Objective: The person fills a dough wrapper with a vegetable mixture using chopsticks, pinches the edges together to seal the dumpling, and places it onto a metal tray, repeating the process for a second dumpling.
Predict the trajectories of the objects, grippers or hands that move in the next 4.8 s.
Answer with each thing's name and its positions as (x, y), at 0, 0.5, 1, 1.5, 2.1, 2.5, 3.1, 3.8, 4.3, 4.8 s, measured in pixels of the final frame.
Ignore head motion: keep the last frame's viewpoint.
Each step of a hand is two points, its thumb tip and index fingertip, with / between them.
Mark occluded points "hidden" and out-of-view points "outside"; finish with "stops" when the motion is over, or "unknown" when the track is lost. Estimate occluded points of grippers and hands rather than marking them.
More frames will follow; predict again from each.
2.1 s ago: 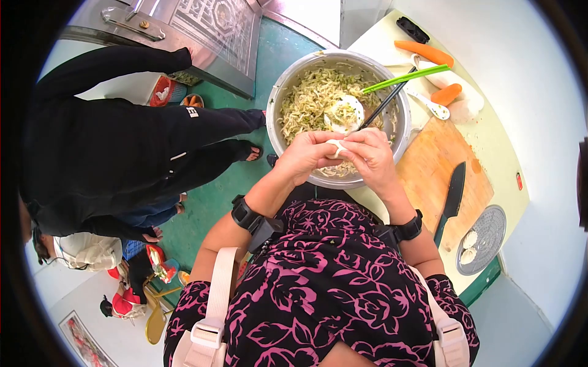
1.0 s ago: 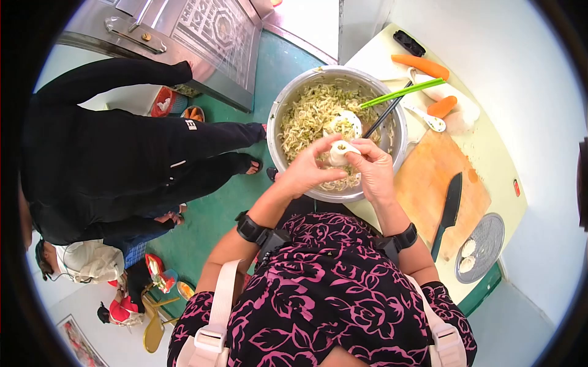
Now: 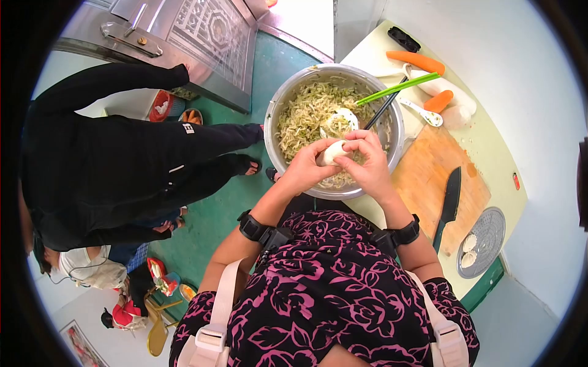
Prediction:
left hand: (342, 167)/(342, 145) (341, 168)/(344, 145) (341, 168)/(344, 145) (340, 170)/(344, 146) (345, 168)/(348, 149) (347, 173)/(348, 157) (344, 169)/(345, 159) (340, 159)/(342, 148) (335, 150)/(337, 144) (329, 145)/(334, 138)
right hand: (341, 160)/(348, 149) (340, 158)/(345, 134) (342, 156)/(345, 146) (343, 156)/(343, 143) (340, 156)/(345, 138) (342, 154)/(344, 144) (361, 134)/(352, 141) (338, 146)/(347, 155) stops

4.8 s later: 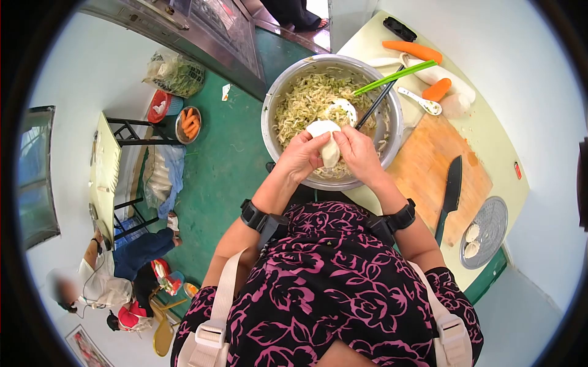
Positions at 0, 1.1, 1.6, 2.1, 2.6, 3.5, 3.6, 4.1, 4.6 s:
white crescent dumpling: (326, 138) (328, 138) (327, 131) (324, 128) (325, 130) (319, 133) (321, 134) (321, 127) (330, 152)
left hand: (326, 134)/(331, 128) (330, 134)/(332, 124) (323, 130)/(325, 122) (320, 128)/(321, 121) (316, 128)/(320, 123) (308, 126)/(317, 119) (305, 124)/(316, 120) (318, 123)/(319, 114) (334, 151)/(329, 138)
right hand: (336, 134)/(342, 141) (340, 130)/(345, 138) (345, 130)/(349, 144) (341, 134)/(339, 151) (344, 132)/(340, 146) (333, 141)/(332, 129) (339, 135)/(338, 126) (349, 129)/(343, 133) (341, 129)/(333, 129)

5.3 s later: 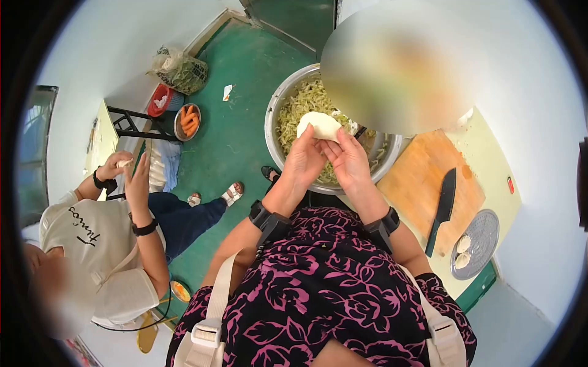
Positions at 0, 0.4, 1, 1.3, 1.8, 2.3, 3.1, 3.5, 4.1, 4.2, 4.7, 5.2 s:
white crescent dumpling: (320, 126) (326, 131) (330, 134) (324, 134) (328, 132) (325, 131) (332, 127) (333, 119) (336, 124) (337, 124) (336, 126) (340, 129)
left hand: (312, 126)/(320, 120) (322, 128)/(327, 121) (331, 137)/(333, 125) (319, 128)/(322, 123) (322, 125)/(323, 120) (320, 124)/(322, 119) (329, 124)/(331, 117) (330, 116)/(333, 110) (337, 124)/(339, 116) (338, 125)/(339, 114) (336, 121)/(337, 114) (343, 128)/(344, 118)
right hand: (342, 129)/(336, 129) (345, 132)/(340, 131) (345, 131)/(341, 132) (364, 128)/(353, 142) (351, 138)/(340, 161) (343, 153)/(342, 163) (344, 142)/(349, 150) (352, 135)/(352, 150) (349, 134)/(353, 144) (350, 134)/(351, 145) (356, 138)/(358, 151) (351, 137)/(356, 149)

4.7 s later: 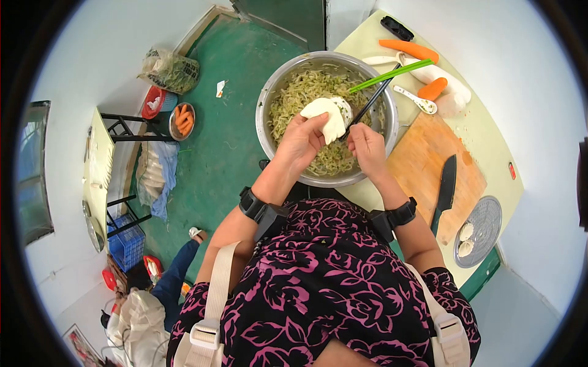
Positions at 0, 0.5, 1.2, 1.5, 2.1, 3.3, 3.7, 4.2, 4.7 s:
white crescent dumpling: (326, 117) (332, 120) (334, 121) (335, 121) (338, 120) (337, 130) stops
left hand: (326, 112)/(328, 104) (333, 119)/(335, 109) (330, 119)/(331, 111) (334, 123)/(330, 108) (334, 119)/(334, 106) (334, 121)/(339, 116) stops

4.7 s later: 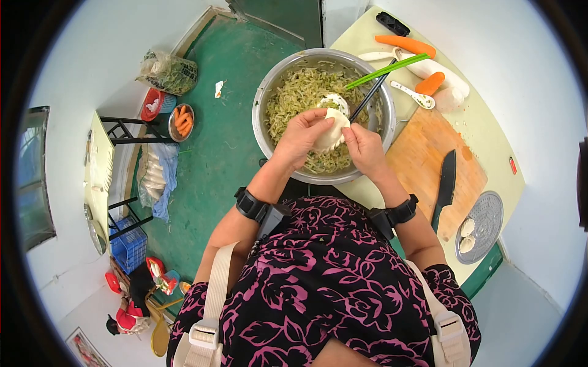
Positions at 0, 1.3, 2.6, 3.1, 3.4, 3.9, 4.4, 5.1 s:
white crescent dumpling: (332, 129) (332, 137) (330, 151) (331, 149) (329, 153) (330, 154) (329, 131) (316, 124)
left hand: (331, 119)/(334, 114) (332, 125)/(335, 122) (337, 135)/(341, 136) (336, 134)/(338, 136) (336, 138)/(338, 142) (339, 138)/(341, 140) (329, 119)/(334, 118) (318, 113)/(330, 112)
right hand: (344, 130)/(351, 139) (358, 124)/(361, 133) (344, 138)/(351, 144) (356, 136)/(361, 146) (346, 141)/(353, 147) (345, 139)/(353, 148) (337, 138)/(340, 124) (320, 129)/(331, 120)

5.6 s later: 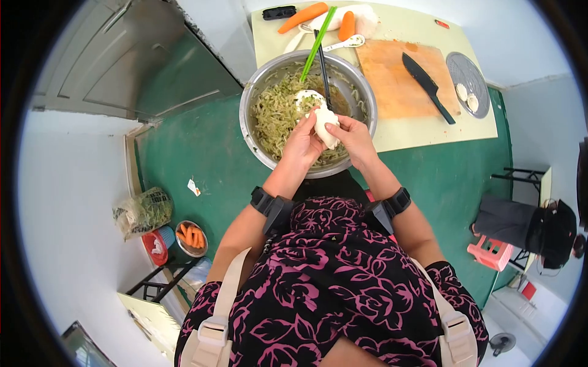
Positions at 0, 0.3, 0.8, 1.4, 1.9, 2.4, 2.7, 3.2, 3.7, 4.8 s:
white crescent dumpling: (326, 126) (331, 125) (366, 105) (490, 103) (485, 103) (489, 98) (489, 98) (489, 98) hidden hidden
left hand: (311, 113)/(319, 108) (316, 110)/(327, 110) (345, 91)/(357, 95) (358, 72)/(363, 74) (372, 74)/(376, 75) (371, 70)/(377, 74) (371, 72)/(378, 75) (345, 83)/(352, 85) (304, 132)/(291, 123) (211, 350)/(213, 342)
right hand: (326, 126)/(326, 118) (334, 126)/(332, 118) (360, 107)/(357, 103) (489, 103)/(486, 103) (485, 104)/(484, 108) (479, 104)/(486, 102) (481, 101)/(487, 98) (497, 114)/(498, 111) (365, 117)/(346, 94) (175, 258)/(168, 256)

